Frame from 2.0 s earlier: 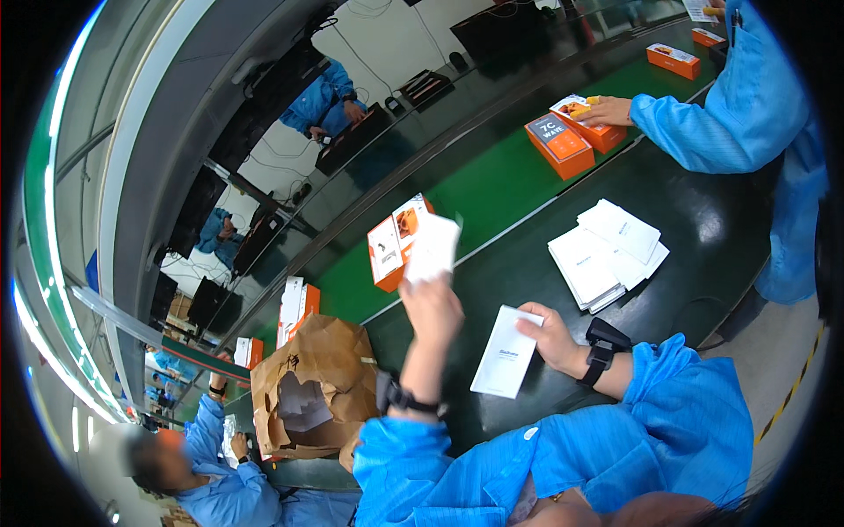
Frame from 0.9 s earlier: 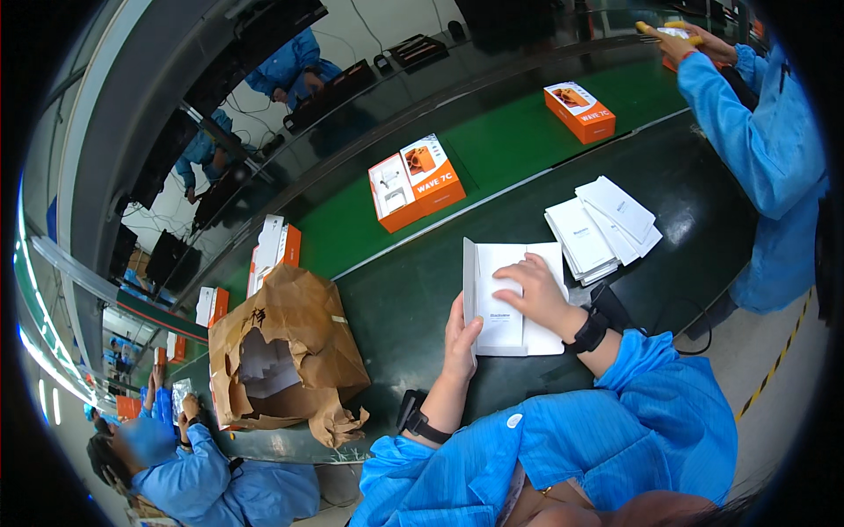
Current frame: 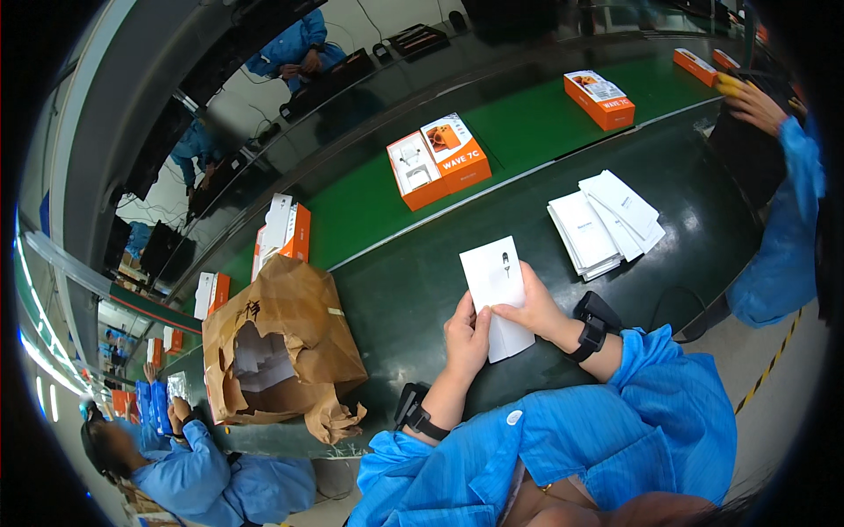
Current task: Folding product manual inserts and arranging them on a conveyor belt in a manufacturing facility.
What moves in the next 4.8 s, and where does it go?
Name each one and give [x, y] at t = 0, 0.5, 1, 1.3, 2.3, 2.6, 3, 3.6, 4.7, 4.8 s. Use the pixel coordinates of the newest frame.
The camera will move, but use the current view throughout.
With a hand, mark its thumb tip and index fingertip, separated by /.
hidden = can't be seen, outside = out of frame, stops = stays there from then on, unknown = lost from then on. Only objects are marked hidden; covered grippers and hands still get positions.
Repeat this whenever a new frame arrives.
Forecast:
white folding paper sleeve: [496, 294] [500, 298] [489, 291] [477, 248] [479, 129] [479, 129] [479, 129] hidden hidden hidden
white manual booklet: hidden hidden hidden hidden hidden [572, 230] [567, 231] [458, 292] [474, 291] [472, 290]
white folding paper sleeve: [277, 221] [277, 221] [277, 221] [277, 221] [277, 221] [277, 221] [277, 221] [277, 221] [417, 168] [429, 178]
left hand: [487, 306]/[479, 285] [488, 311]/[488, 303] [473, 301]/[474, 294] [480, 297]/[471, 281] [496, 305]/[494, 292] [499, 305]/[497, 292] [488, 303]/[487, 292] [463, 296]/[482, 291] [395, 212]/[389, 205] [406, 225]/[405, 219]
right hand: [495, 305]/[505, 259] [498, 308]/[503, 263] [503, 295]/[494, 270] [522, 244]/[519, 219] [468, 186]/[465, 166] [580, 265]/[576, 206] [579, 277]/[572, 238] [481, 332]/[473, 309] [492, 283]/[488, 274] [495, 282]/[490, 271]

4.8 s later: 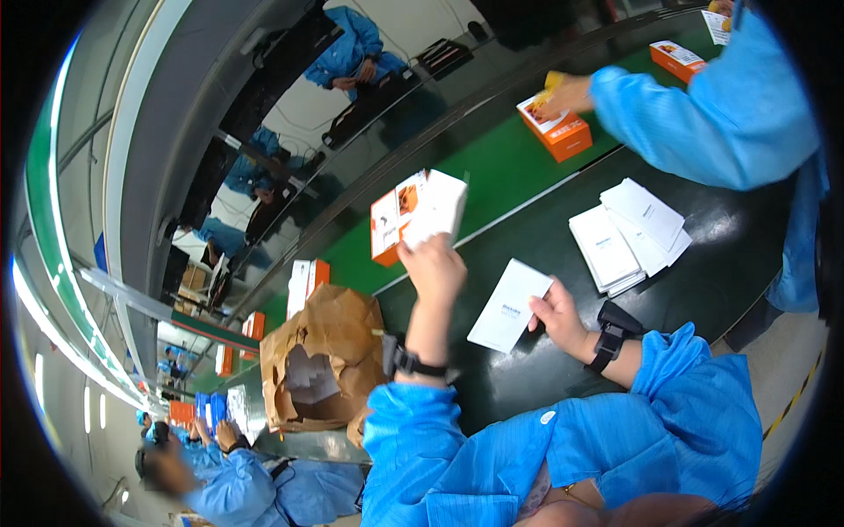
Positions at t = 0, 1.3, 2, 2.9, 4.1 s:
white manual booklet: [509, 306] [527, 313] [506, 307] hidden hidden
white folding paper sleeve: [437, 211] [515, 316] [490, 302] [517, 326] [507, 242]
left hand: [445, 245]/[443, 239] [485, 333]/[491, 312] [454, 332]/[461, 308] [504, 337]/[501, 320] [496, 315]/[499, 303]
right hand: [531, 297]/[527, 285] [540, 294]/[546, 286] [572, 251]/[556, 242] [513, 332]/[524, 292] [537, 267]/[544, 244]

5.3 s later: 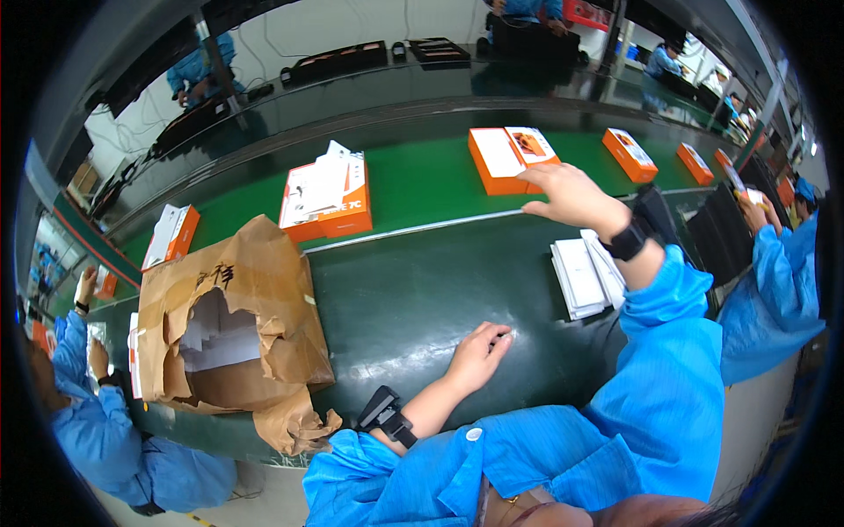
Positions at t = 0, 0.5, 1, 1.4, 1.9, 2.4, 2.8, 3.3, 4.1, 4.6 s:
white manual booklet: [578, 274] [571, 272] [568, 310] [479, 352] [470, 316] [518, 289] [516, 285] [507, 328] hidden hidden
white folding paper sleeve: [326, 178] [326, 178] [326, 178] [398, 161] [562, 298] [520, 322] [541, 314] [556, 312] [521, 313] [517, 321]
left hand: [505, 337]/[506, 327] [494, 334]/[496, 331] [432, 258]/[430, 248] [369, 182]/[348, 160] [501, 367]/[500, 346] [458, 320]/[444, 293] [466, 322]/[455, 289] [477, 331]/[472, 301] [473, 328]/[470, 310] [480, 332]/[478, 324]
right hand: [529, 207]/[524, 176] [568, 266]/[563, 237] [558, 293]/[568, 279] [475, 330]/[481, 320] [502, 298]/[491, 293] [539, 276]/[535, 274] [542, 278]/[544, 268] [518, 303]/[521, 276] [486, 327]/[505, 283] [492, 332]/[492, 296]

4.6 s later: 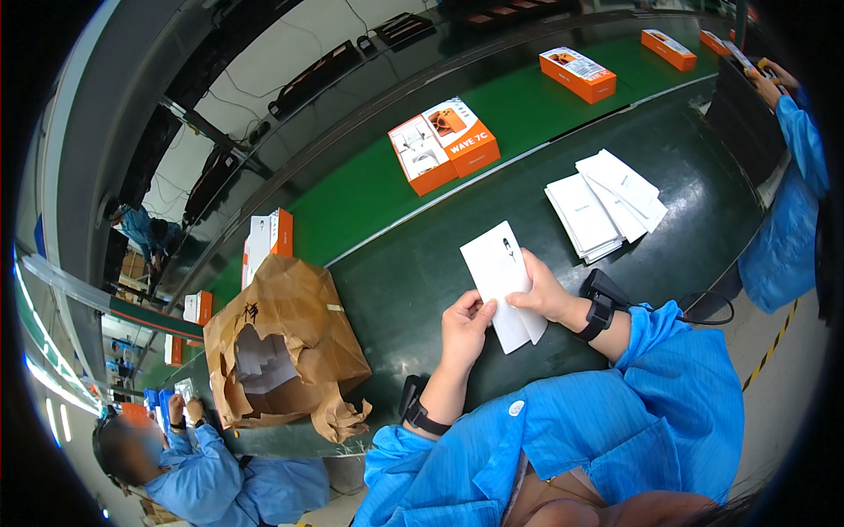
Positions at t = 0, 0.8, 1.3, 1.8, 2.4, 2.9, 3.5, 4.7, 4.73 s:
white folding paper sleeve: [502, 286] [473, 254] [445, 128] [460, 117] [484, 114] [484, 114] [484, 114] hidden hidden
white manual booklet: hidden hidden hidden hidden [577, 214] [568, 212] [510, 300] [503, 288] [498, 282]
white folding paper sleeve: [257, 244] [257, 244] [257, 244] [257, 244] [257, 244] [257, 244] [257, 244] [490, 267] [490, 261]
left hand: [494, 297]/[493, 290] [470, 277]/[475, 270] [518, 293]/[513, 282] [522, 293]/[519, 284] [510, 298]/[508, 288] [502, 297]/[501, 289] [497, 297]/[503, 296] [527, 330]/[531, 306] [521, 325]/[523, 298]
right hand: [507, 295]/[502, 257] [514, 282]/[516, 263] [456, 119]/[453, 117] [470, 163]/[481, 136] [610, 230]/[613, 182] [579, 250]/[571, 232] [507, 284]/[512, 240] [520, 259]/[508, 250] [519, 254]/[507, 247]

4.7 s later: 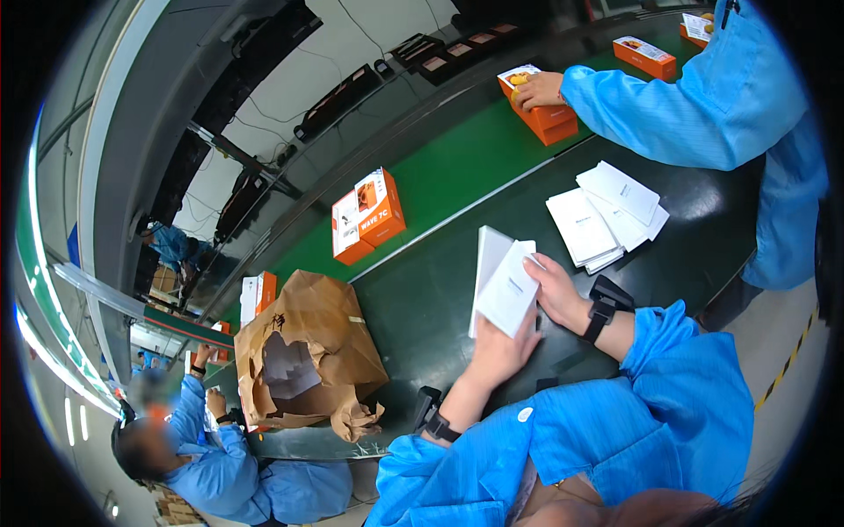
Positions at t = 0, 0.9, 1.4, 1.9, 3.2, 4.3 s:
white manual booklet: [508, 289] [524, 278] [528, 290] hidden hidden hidden
white folding paper sleeve: [489, 266] [522, 282] [523, 282] [499, 277] [503, 288] [475, 271]
left hand: [531, 329]/[531, 303] [492, 310]/[491, 276] [492, 313]/[499, 284] [467, 305]/[480, 283] [492, 306]/[498, 302] [457, 288]/[466, 283]
right hand: [527, 261]/[515, 254] [531, 252]/[530, 239] [524, 254]/[527, 247] [541, 224]/[538, 203] [508, 297]/[499, 261] [503, 304]/[488, 271]

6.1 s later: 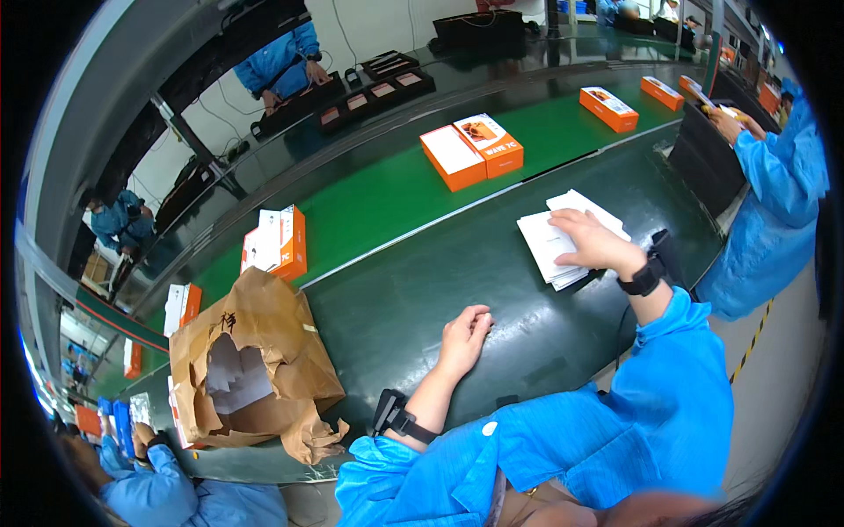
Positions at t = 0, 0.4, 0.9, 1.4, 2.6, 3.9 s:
white folding paper sleeve: [268, 238] [268, 238] [268, 238] [268, 238] [268, 238] [486, 265]
white manual booklet: hidden hidden hidden hidden [546, 249] [537, 266]
stack of white manuals: [567, 240] [567, 240] [561, 237] [569, 235] [583, 232] [581, 240]
left hand: [485, 314]/[486, 308] [480, 313]/[480, 305] [471, 315]/[472, 308] [472, 314]/[472, 309] [493, 233]/[478, 225] [464, 319]/[463, 302]
right hand: [565, 250]/[555, 215] [592, 219]/[602, 188] [586, 218]/[586, 206] [557, 224]/[557, 209] [548, 284]/[551, 255] [544, 228]/[543, 220]

